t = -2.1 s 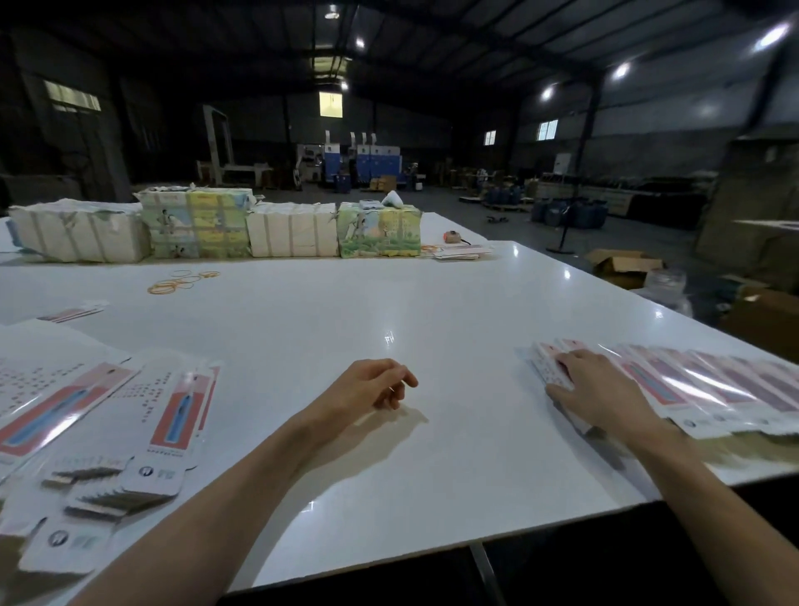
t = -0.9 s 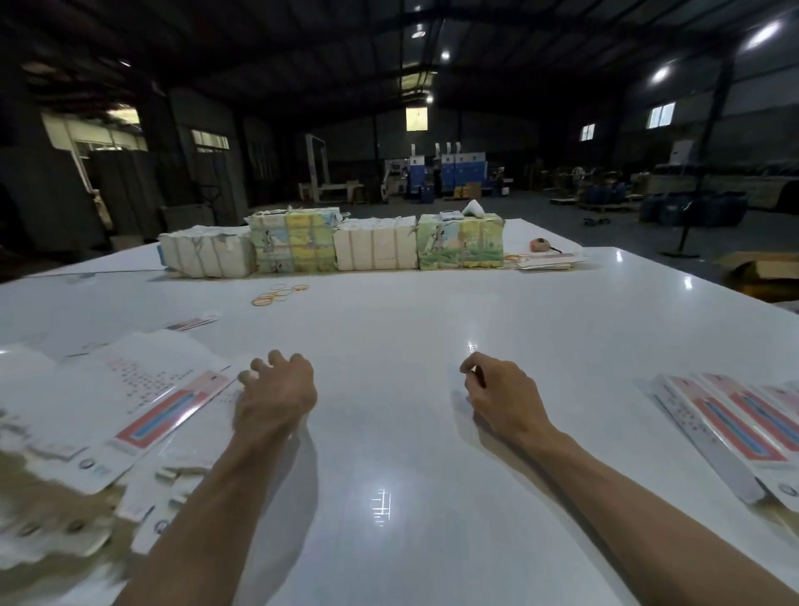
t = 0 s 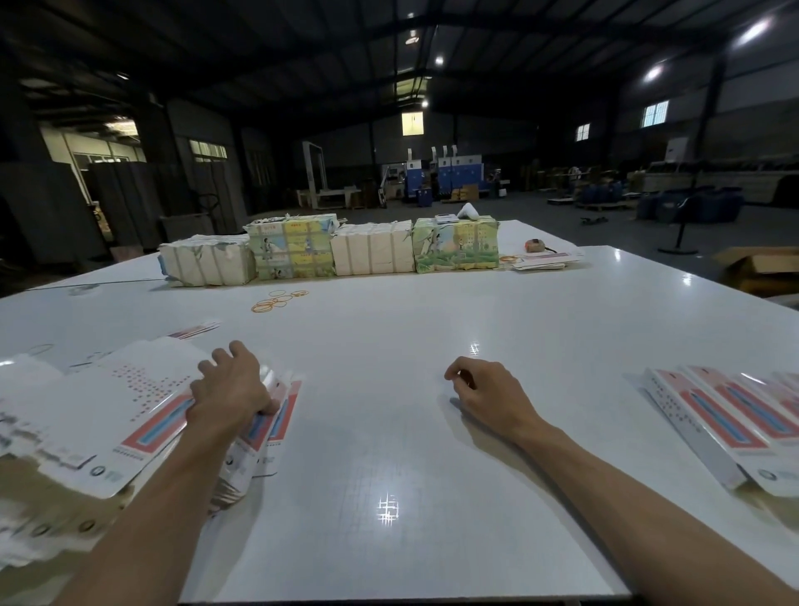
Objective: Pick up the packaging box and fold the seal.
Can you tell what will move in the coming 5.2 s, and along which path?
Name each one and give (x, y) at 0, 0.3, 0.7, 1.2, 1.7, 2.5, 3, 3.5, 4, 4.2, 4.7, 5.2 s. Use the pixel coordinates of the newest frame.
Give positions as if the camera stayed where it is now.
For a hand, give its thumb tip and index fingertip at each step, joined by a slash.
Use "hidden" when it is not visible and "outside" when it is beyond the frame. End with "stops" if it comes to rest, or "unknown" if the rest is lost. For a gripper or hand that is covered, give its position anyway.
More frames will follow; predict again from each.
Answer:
white and pink toothbrush box: (251, 432) (279, 397) (419, 399) (412, 412) (419, 412) (416, 395) (421, 398) (418, 407) stops
left hand: (279, 409)/(236, 356) (295, 384)/(288, 373) (451, 372)/(450, 372) (445, 354)/(466, 378) (436, 345)/(476, 397) (416, 339)/(418, 334) (474, 377)/(427, 318) (469, 386)/(435, 328) (476, 403)/(451, 340) (475, 398)/(449, 338) (478, 410)/(447, 332) (470, 400)/(438, 331)
right hand: (463, 380)/(450, 382) (460, 380)/(447, 381) (462, 342)/(458, 321) (450, 349)/(443, 348) (459, 343)/(458, 356) (443, 338)/(448, 309) (441, 340)/(446, 308) (445, 347)/(444, 341) (475, 334)/(461, 331) (475, 336)/(458, 332) (471, 337)/(458, 335) (449, 341)/(442, 334)

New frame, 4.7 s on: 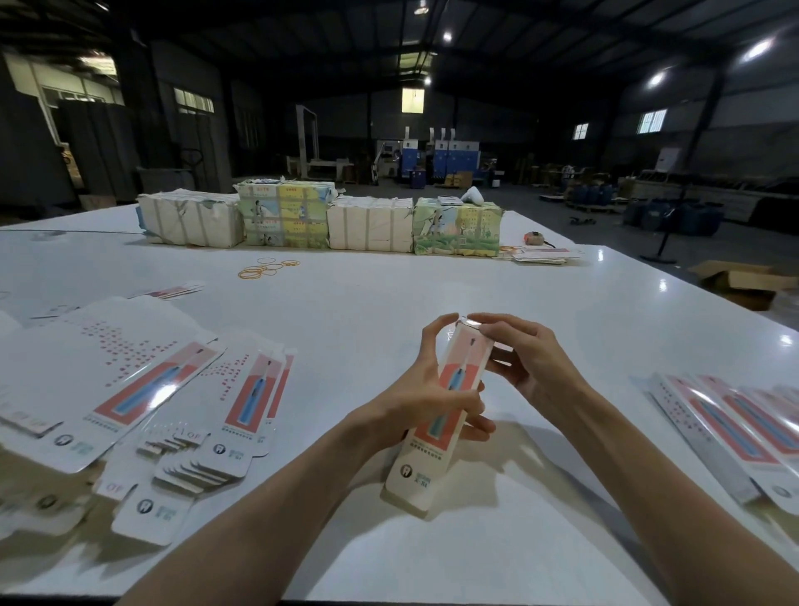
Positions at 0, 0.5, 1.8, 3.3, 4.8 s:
white and pink toothbrush box: (442, 406) (437, 402) (574, 390) (706, 432) (706, 432)
white and pink toothbrush box: (242, 400) (242, 400) (242, 400) (242, 400) (430, 378)
left hand: (490, 403)/(462, 318) (481, 392)/(452, 316) (462, 346)/(476, 357) (290, 381)/(273, 338) (436, 344)/(431, 344)
right hand: (485, 326)/(471, 322) (464, 327)/(456, 320) (540, 389)/(558, 345) (462, 388)/(451, 374) (478, 352)/(467, 343)

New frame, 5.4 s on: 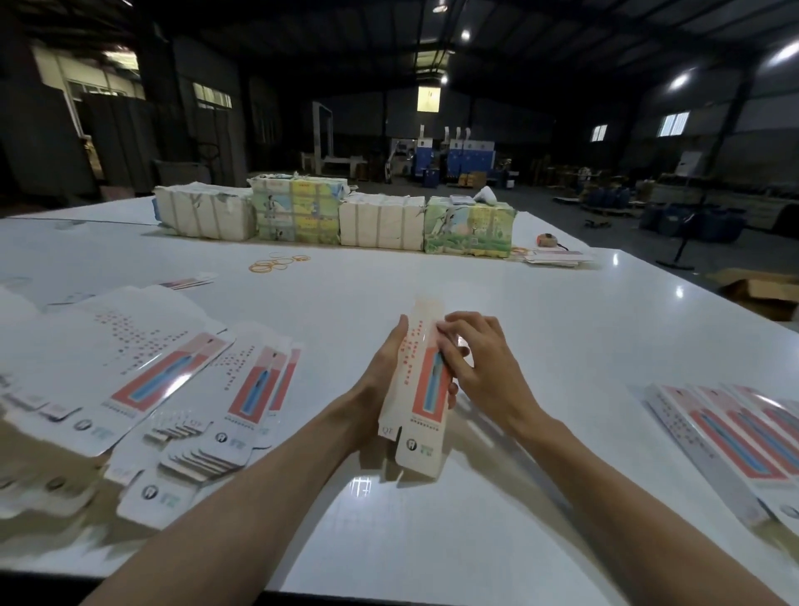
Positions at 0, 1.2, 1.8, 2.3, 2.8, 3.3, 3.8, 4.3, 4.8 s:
white and pink toothbrush box: (423, 387) (434, 385) (441, 377) (444, 383) (426, 402) (431, 410) (428, 409) stops
left hand: (407, 318)/(440, 350) (448, 324)/(470, 375) (425, 317)/(459, 342) (479, 365)/(436, 292) (465, 378)/(440, 321) (475, 392)/(455, 335) (473, 400)/(458, 334) (475, 401)/(461, 322) (469, 396)/(451, 326)
right hand: (441, 340)/(437, 328) (477, 322)/(466, 326) (462, 322)/(477, 290) (455, 330)/(464, 289) (461, 323)/(451, 321) (484, 345)/(461, 329) (469, 329)/(461, 332) (477, 329)/(463, 330) (468, 326)/(455, 328)

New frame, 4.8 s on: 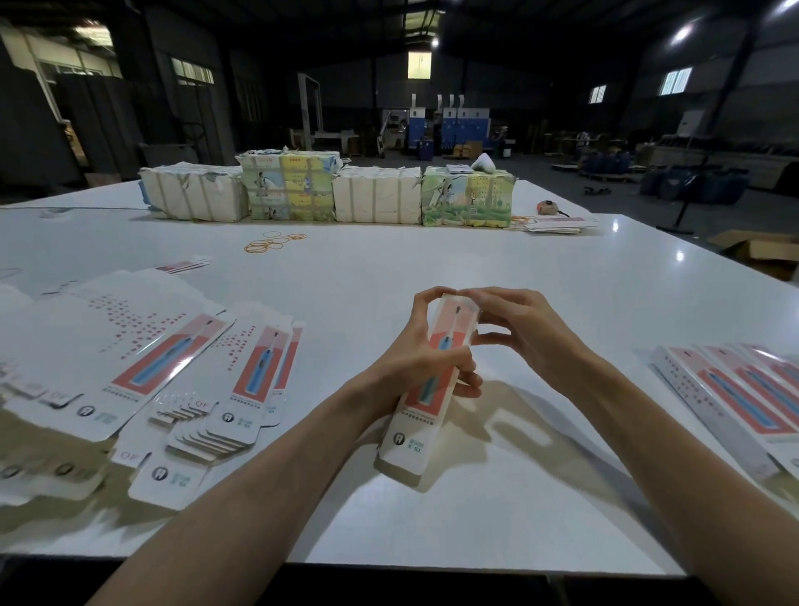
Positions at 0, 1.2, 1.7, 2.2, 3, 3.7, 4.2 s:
white and pink toothbrush box: (431, 379) (431, 379) (447, 347) (641, 375) (708, 389) stops
left hand: (475, 367)/(455, 297) (475, 362)/(451, 300) (438, 292)/(428, 283) (469, 352)/(489, 360) (459, 341)/(479, 343) (291, 359)/(245, 321) (277, 354)/(227, 315)
right hand: (472, 296)/(458, 299) (463, 311)/(454, 306) (423, 355)/(439, 315) (627, 375)/(632, 345) (484, 337)/(482, 335) (489, 335)/(474, 334) (490, 338)/(474, 339)

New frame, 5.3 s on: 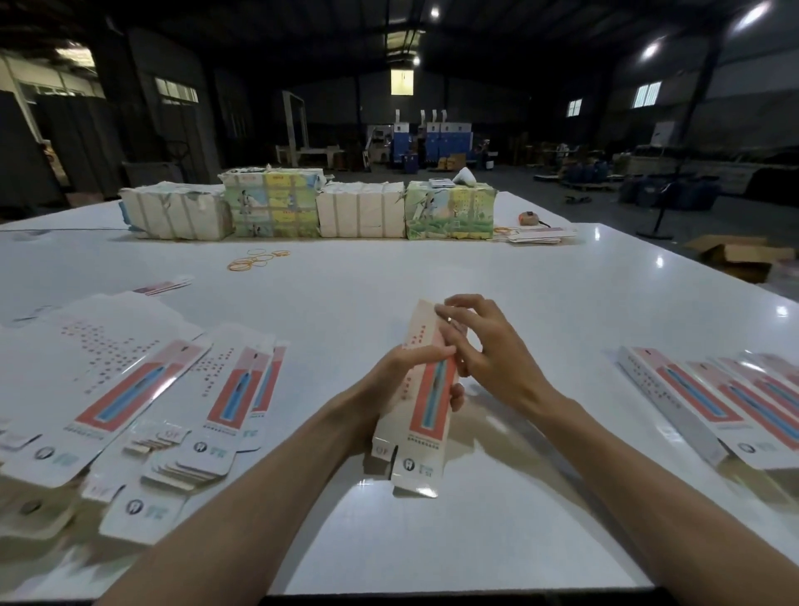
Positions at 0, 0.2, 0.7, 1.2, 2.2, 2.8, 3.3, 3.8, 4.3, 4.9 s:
white and pink toothbrush box: (423, 395) (425, 399) (435, 390) (424, 382) (434, 369) (431, 380) (432, 394) stops
left hand: (459, 355)/(459, 361) (456, 343)/(461, 365) (434, 309)/(474, 372) (433, 308)/(455, 362) (470, 351)/(421, 286) (470, 364)/(436, 307) (477, 382)/(451, 316) (477, 384)/(450, 315) (470, 384)/(451, 317) (472, 391)/(453, 311)
right hand: (447, 326)/(439, 310) (449, 328)/(441, 325) (463, 313)/(459, 320) (462, 301)/(456, 302) (444, 314)/(448, 282) (451, 326)/(444, 315) (477, 308)/(462, 306) (476, 318)/(460, 307) (464, 317)/(455, 315) (472, 323)/(458, 319)

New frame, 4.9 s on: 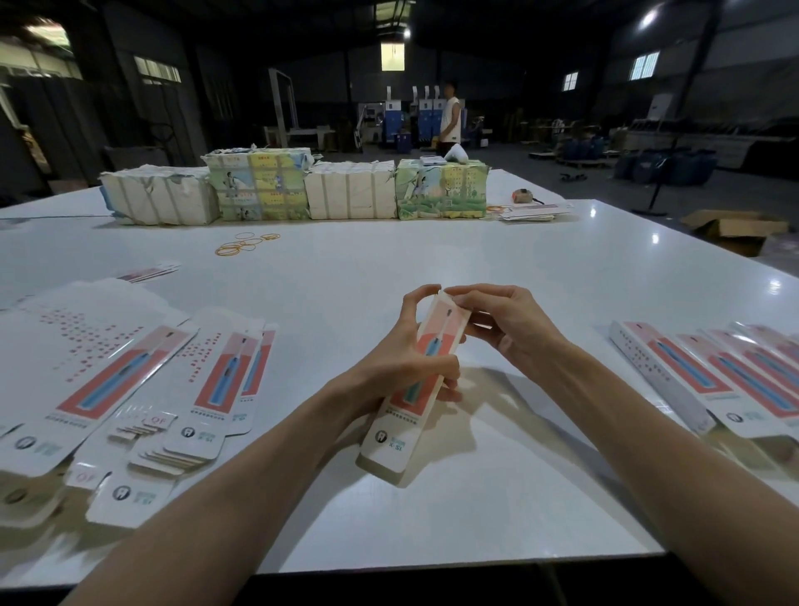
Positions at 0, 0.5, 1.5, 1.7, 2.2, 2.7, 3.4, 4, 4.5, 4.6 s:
white and pink toothbrush box: (418, 375) (415, 369) (419, 344) (430, 339) (592, 347) (658, 359) hidden hidden hidden hidden
left hand: (462, 369)/(442, 290) (456, 354)/(429, 286) (404, 289)/(390, 277) (422, 296)/(399, 283) (466, 352)/(475, 371) (464, 353)/(476, 371) (399, 333)/(408, 336) (245, 363)/(202, 341) (249, 381)/(206, 341) (249, 382)/(198, 334)
right hand: (462, 301)/(448, 298) (441, 302)/(441, 297) (402, 335)/(407, 300) (408, 352)/(416, 302) (582, 356)/(586, 323) (659, 369)/(666, 333) (466, 334)/(458, 333) (470, 334)/(456, 338) stops

